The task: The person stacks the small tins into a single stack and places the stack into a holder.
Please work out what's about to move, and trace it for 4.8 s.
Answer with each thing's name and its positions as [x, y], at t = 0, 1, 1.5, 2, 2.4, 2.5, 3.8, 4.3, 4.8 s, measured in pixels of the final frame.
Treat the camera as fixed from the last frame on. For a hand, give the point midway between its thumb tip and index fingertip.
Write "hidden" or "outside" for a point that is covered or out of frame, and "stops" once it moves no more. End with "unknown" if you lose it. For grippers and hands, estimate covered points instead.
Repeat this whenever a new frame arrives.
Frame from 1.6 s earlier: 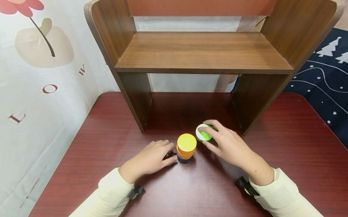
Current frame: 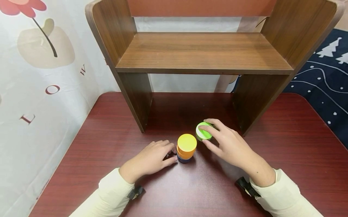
green round tin: [204, 132] [205, 130] [204, 130] [205, 130] [204, 130] [204, 130] [200, 134] [199, 135] [194, 138]
right hand: [197, 136] [198, 134] [198, 134] [197, 134] [197, 133] [197, 134] [194, 139] [192, 140] [187, 142]

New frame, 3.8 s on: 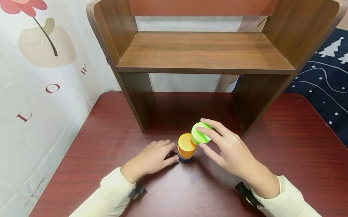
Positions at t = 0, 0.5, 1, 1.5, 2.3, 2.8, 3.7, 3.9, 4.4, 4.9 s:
green round tin: [201, 134] [199, 134] [195, 137] [192, 137] [190, 138] stops
right hand: [194, 138] [192, 139] [188, 142] [185, 142] [183, 143] [181, 142] [183, 142] [186, 139] [201, 127] [199, 129]

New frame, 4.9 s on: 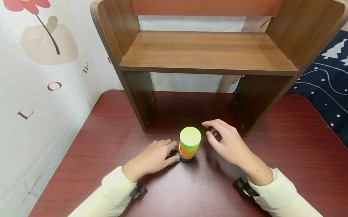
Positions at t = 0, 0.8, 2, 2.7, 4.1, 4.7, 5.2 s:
green round tin: [190, 138] [190, 138] [190, 138] [190, 138] [196, 132] stops
stack of orange and dark blue tins: [188, 154] [188, 154] [188, 154] [188, 154] [193, 149] [194, 149] [196, 150]
left hand: [174, 154] [174, 154] [174, 153] [174, 154] [179, 125] [183, 131] [189, 136]
right hand: [201, 130] [194, 141] [189, 154] [185, 155] [189, 151] stops

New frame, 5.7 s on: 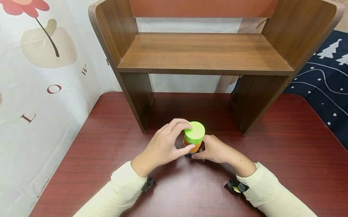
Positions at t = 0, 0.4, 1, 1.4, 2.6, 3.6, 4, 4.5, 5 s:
green round tin: [194, 133] [195, 133] [194, 133] [194, 131] [191, 127] [191, 123] [190, 122] stops
stack of orange and dark blue tins: [192, 149] [193, 149] [193, 149] [192, 147] [191, 143] [190, 141] stops
left hand: [188, 138] [188, 138] [187, 138] [187, 136] [184, 132] [183, 129] [182, 128] [181, 128] [180, 126]
right hand: [186, 152] [186, 152] [186, 152] [185, 151] [185, 147] [185, 144] stops

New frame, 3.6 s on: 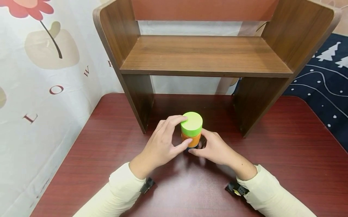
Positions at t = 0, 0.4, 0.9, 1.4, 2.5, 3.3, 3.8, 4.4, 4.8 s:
green round tin: [191, 124] [191, 123] [190, 122] [190, 122] [189, 122] [188, 122] [190, 120] [192, 113] [195, 111]
stack of orange and dark blue tins: [191, 142] [191, 141] [191, 140] [191, 140] [191, 140] [191, 143] [192, 141] [195, 136] [197, 134]
left hand: [184, 130] [183, 129] [181, 129] [181, 127] [179, 127] [178, 128] [179, 126] [182, 119] [186, 121]
right hand: [185, 145] [185, 144] [185, 143] [185, 143] [185, 143] [183, 145] [184, 145] [188, 140] [190, 138]

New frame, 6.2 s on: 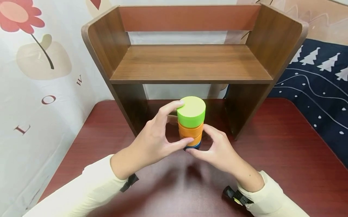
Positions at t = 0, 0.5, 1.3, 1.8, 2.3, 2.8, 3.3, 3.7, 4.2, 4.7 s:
green round tin: [191, 112] [193, 110] [194, 108] [194, 99] [192, 85] [193, 74] [191, 65] [193, 57] [200, 42] [201, 28]
stack of orange and dark blue tins: [191, 136] [193, 135] [194, 135] [193, 128] [191, 118] [192, 109] [191, 101] [193, 96] [197, 85] [197, 75]
left hand: [182, 123] [185, 121] [184, 120] [183, 111] [181, 99] [182, 88] [181, 79] [183, 72] [189, 58] [189, 44]
right hand: [185, 140] [186, 140] [187, 141] [186, 136] [184, 128] [184, 120] [185, 114] [185, 110] [189, 101] [189, 92]

